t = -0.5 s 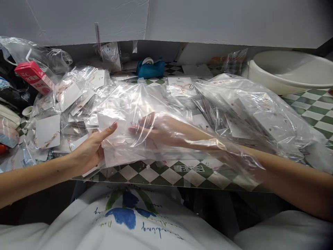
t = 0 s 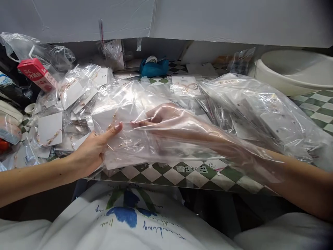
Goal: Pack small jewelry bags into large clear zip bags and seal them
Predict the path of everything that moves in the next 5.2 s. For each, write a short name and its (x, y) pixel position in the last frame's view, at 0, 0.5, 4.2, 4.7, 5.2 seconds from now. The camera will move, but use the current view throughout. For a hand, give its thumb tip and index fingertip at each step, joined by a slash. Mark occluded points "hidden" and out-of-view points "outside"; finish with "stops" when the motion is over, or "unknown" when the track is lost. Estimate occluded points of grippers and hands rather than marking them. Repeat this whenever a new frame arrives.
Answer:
large clear bag with warning print: (161, 132) (105, 87) (145, 119) (184, 104) (189, 105)
bagged bracelet on white card: hidden hidden (124, 108) (134, 99) (132, 99)
left hand: (127, 123)/(123, 123) (65, 83)/(72, 88) (139, 117)/(129, 117) (131, 107)/(131, 115) (127, 107)/(126, 113)
right hand: (128, 128)/(147, 140) (139, 84)/(143, 97) (161, 87)/(150, 99) unknown

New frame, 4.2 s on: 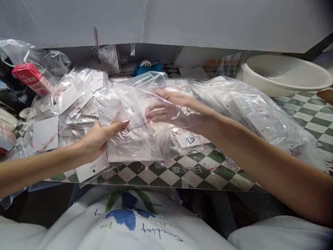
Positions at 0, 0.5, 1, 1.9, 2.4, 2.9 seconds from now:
large clear bag with warning print: (140, 122) (177, 106) (180, 108) (180, 125) (84, 67) (86, 70)
bagged bracelet on white card: (120, 111) (129, 102) (127, 102) (126, 114) hidden hidden
bagged bracelet on white card: (99, 135) (99, 135) (99, 135) (99, 135) (99, 135) (111, 135)
left hand: (134, 120)/(125, 120) (126, 111)/(127, 118) (122, 111)/(122, 116) (133, 120)/(128, 121) (60, 66)/(69, 69) (58, 59)/(74, 61)

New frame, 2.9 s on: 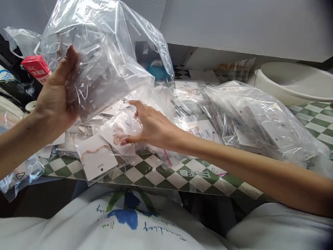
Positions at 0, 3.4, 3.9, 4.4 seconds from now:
large clear bag with warning print: (101, 62) (172, 124) (173, 129) (173, 123)
bagged bracelet on white card: (121, 133) (176, 112) (155, 109) (146, 101)
left hand: (74, 49)/(91, 52) (136, 116)/(122, 118) (143, 119)/(125, 119) (148, 115)/(129, 115)
right hand: (120, 145)/(128, 102) (188, 117)/(192, 115) (157, 108)/(173, 116) (155, 105)/(154, 105)

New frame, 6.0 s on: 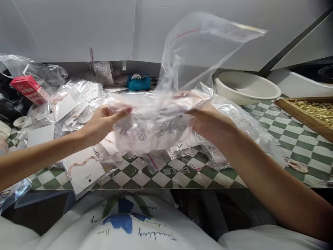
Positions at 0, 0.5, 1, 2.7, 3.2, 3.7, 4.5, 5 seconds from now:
large clear bag with warning print: (159, 115) (152, 130) (148, 134) (142, 133) (136, 133) (143, 142) (148, 154) (148, 154)
left hand: (137, 108)/(133, 118) (127, 134)/(132, 126) (120, 104)/(124, 102) (109, 102)/(110, 97) (100, 94)/(107, 96) (109, 135)/(109, 131) (109, 153)/(112, 136) (108, 156)/(109, 135)
right hand: (170, 109)/(174, 105) (188, 105)/(193, 109) (181, 93)/(186, 94) unknown

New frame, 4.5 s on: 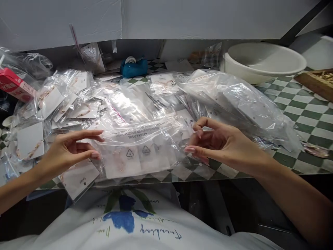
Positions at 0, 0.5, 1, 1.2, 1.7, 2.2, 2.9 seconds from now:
left hand: (99, 151)/(102, 132) (99, 154)/(100, 131) (121, 162)/(127, 129) (139, 171)/(138, 132) (136, 174)/(134, 133) (129, 174)/(144, 149) (118, 189)/(130, 159)
right hand: (186, 154)/(199, 140) (183, 150)/(203, 138) (170, 149)/(169, 127) (136, 163)/(130, 133) (145, 158)/(139, 129) (145, 161)/(140, 128) (148, 150)/(164, 132)

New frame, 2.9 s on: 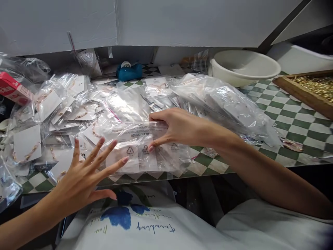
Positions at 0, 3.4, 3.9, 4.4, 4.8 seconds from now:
large clear bag with warning print: (143, 147) (167, 92) stops
large clear bag with warning print: (127, 106) (127, 106) (127, 106) (127, 106) (140, 131)
left hand: (116, 188)/(127, 158) (90, 160)/(97, 135) (102, 149)/(98, 125) (102, 147)/(106, 127) (115, 131)/(120, 104)

